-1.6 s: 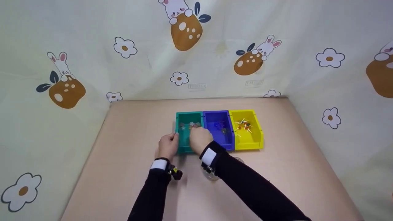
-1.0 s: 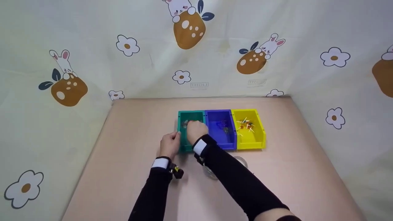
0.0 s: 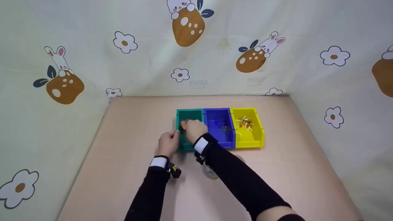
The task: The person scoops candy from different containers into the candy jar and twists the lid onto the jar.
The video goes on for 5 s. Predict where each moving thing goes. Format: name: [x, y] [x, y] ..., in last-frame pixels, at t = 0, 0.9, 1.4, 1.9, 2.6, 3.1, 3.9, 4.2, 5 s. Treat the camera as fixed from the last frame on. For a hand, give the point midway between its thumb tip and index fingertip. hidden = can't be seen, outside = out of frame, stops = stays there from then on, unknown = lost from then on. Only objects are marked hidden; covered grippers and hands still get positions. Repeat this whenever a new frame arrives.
pink plastic scoop: [184, 126] [186, 124] [187, 121] [189, 120] [194, 119] [202, 118] [225, 123] [230, 127] [235, 140]
scoopful of pastel candies: hidden [186, 122] [186, 119] [188, 118] [192, 119] [200, 118] [224, 124] [230, 129] [233, 142]
left hand: [176, 131] [176, 131] [176, 132] [176, 134] [174, 131] [172, 131] [181, 138] [193, 149] [212, 164]
right hand: [187, 130] [189, 131] [190, 130] [192, 133] [200, 130] [209, 128] [234, 131] [240, 134] [247, 147]

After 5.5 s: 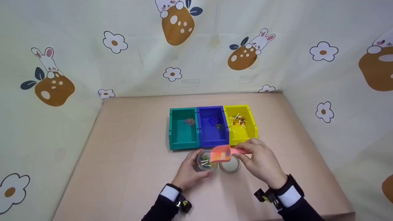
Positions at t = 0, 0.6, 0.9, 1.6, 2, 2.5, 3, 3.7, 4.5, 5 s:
pink plastic scoop: [223, 153] [222, 154] [223, 154] [223, 147] [228, 137] [229, 126] [219, 132] [213, 129] [207, 124] [207, 124]
scoopful of pastel candies: [220, 157] [207, 161] hidden hidden hidden hidden hidden hidden hidden hidden
left hand: [206, 162] [205, 162] [205, 163] [195, 150] [168, 132] [167, 130] [167, 130] [168, 131] [168, 131] [171, 132]
right hand: [233, 154] [229, 156] [230, 156] [231, 151] [236, 141] [234, 129] [220, 132] [216, 133] [212, 128] [212, 129]

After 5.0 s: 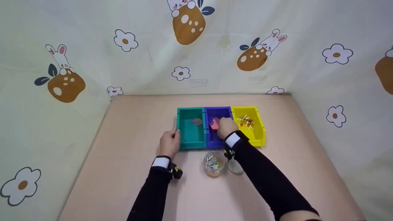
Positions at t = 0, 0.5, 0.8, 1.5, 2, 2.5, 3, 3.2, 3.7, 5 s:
pink plastic scoop: [214, 124] [215, 123] [216, 120] [221, 115] [226, 116] [232, 117] [238, 119] [239, 120] [241, 132] [231, 151]
scoopful of blue candies: [212, 121] [213, 120] [213, 117] [218, 112] [222, 113] [228, 116] [234, 118] [235, 119] [235, 131] [211, 162]
left hand: [177, 132] [176, 131] [177, 132] [174, 130] [171, 129] [177, 131] [196, 149] [205, 159] [212, 163] [211, 163]
right hand: [219, 130] [220, 130] [221, 130] [223, 130] [228, 129] [237, 127] [245, 129] [248, 131] [251, 141] [238, 151]

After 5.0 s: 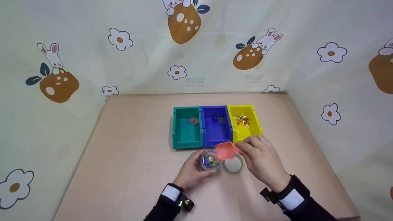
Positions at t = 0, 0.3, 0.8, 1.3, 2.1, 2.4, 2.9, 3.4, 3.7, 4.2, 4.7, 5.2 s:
pink plastic scoop: [227, 150] [229, 151] [229, 152] [232, 149] [236, 144] [244, 139] [256, 129] [247, 134] [246, 131] [244, 125] [244, 134] [241, 124]
left hand: [208, 162] [208, 162] [206, 158] [183, 137] [170, 129] [171, 130] stops
right hand: [235, 150] [236, 151] [237, 152] [240, 151] [246, 147] [253, 142] [261, 130] [247, 138] [246, 135] [249, 131] [247, 134] [245, 134]

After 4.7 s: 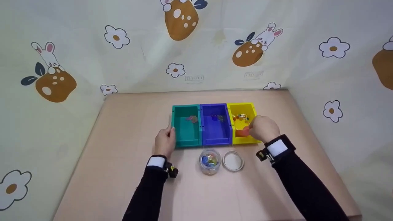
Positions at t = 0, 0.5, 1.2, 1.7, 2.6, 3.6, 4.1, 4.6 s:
pink plastic scoop: [244, 132] [241, 122] [239, 119] [239, 120] [239, 118] [241, 113] [243, 112] [245, 113]
scoopful of small lollipops: hidden [240, 121] [238, 118] [238, 119] [238, 118] [240, 113] [243, 112] [243, 113]
left hand: [171, 128] [172, 129] [172, 130] [172, 132] [172, 133] [167, 127] [170, 130] [187, 142]
right hand: [247, 133] [245, 132] [244, 125] [244, 128] [246, 129] [245, 127] [247, 125] [251, 125]

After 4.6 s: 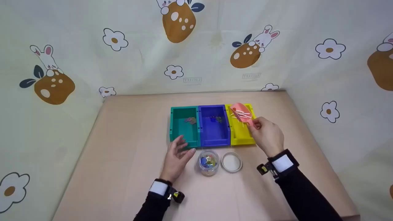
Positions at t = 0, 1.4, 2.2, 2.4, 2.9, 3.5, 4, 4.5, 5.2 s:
pink plastic scoop: [243, 114] [230, 138] [223, 152] [225, 150] [227, 148] [232, 141] [246, 126] [248, 131] [247, 133]
scoopful of small lollipops: [241, 114] [228, 139] [208, 161] stops
left hand: [186, 143] [207, 162] stops
right hand: [249, 126] [242, 145] [232, 154] [234, 153] [236, 151] [241, 144] [253, 130] [253, 137] [253, 140]

